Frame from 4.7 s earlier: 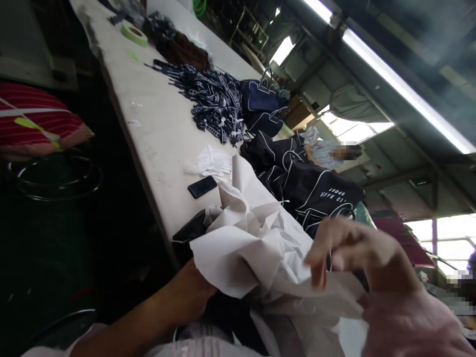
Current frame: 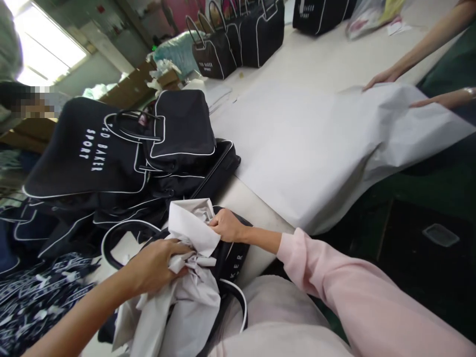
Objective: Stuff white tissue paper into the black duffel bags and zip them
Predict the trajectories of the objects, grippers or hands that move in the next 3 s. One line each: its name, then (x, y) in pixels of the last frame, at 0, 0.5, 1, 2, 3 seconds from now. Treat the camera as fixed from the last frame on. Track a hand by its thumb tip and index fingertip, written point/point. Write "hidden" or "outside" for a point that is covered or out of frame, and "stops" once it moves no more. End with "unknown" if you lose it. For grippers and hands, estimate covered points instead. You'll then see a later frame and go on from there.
black duffel bag with white piping: (205, 278) (198, 263) (188, 277) (180, 279) (171, 294)
white tissue paper sheet: (182, 273) (189, 266) (181, 285) (165, 292) (175, 295)
right hand: (208, 228)/(221, 233) (213, 237)/(232, 241) (221, 250)/(238, 250) (194, 262)/(190, 251) (183, 231)/(181, 230)

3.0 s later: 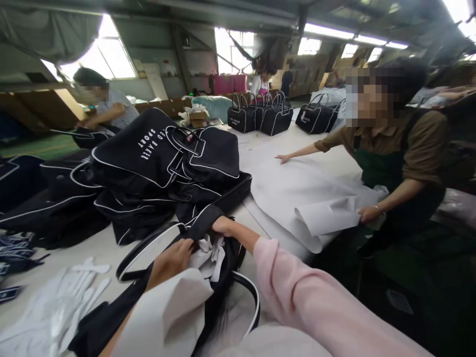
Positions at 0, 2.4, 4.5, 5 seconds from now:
black duffel bag with white piping: (182, 288) (192, 282) hidden hidden
white tissue paper sheet: (182, 293) (175, 269) hidden hidden
left hand: (193, 248)/(194, 247) (146, 311)/(152, 306) unknown
right hand: (206, 230)/(204, 228) (180, 265)/(185, 261) (381, 328)/(390, 320) (393, 314)/(404, 310)

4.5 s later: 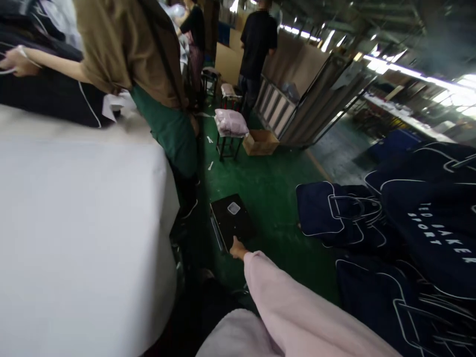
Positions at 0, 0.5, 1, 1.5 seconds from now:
white tissue paper sheet: (78, 248) (78, 248) (78, 248) outside
right hand: (233, 254)/(234, 238) (235, 224)/(237, 213) (219, 212)/(220, 217) (159, 219)/(153, 226)

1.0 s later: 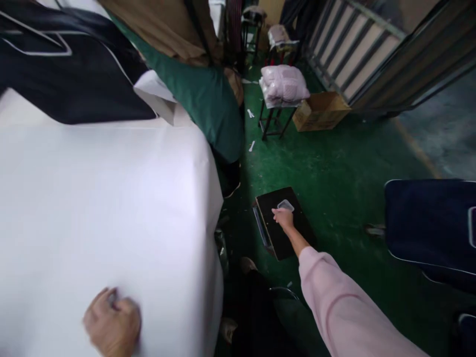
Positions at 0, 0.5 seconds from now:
white tissue paper sheet: (108, 238) (61, 264)
right hand: (270, 211)/(271, 217) (204, 221)/(198, 229)

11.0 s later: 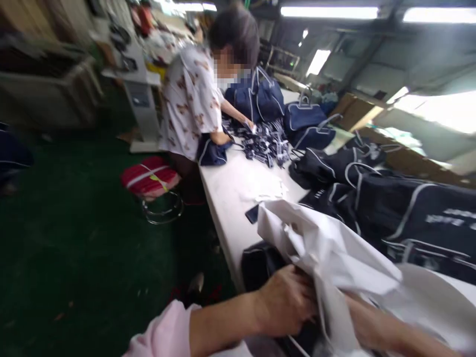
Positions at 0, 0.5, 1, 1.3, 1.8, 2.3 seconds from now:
black duffel bag with white piping: (279, 297) (304, 320) outside (319, 354) outside (323, 343)
white tissue paper sheet: (335, 263) (348, 278) (363, 296) (373, 309) outside outside
left hand: (314, 319)/(314, 319) (325, 308)/(314, 311) (325, 324)/(318, 309) (320, 318)/(321, 310) (334, 354)/outside (336, 330)/(334, 342)

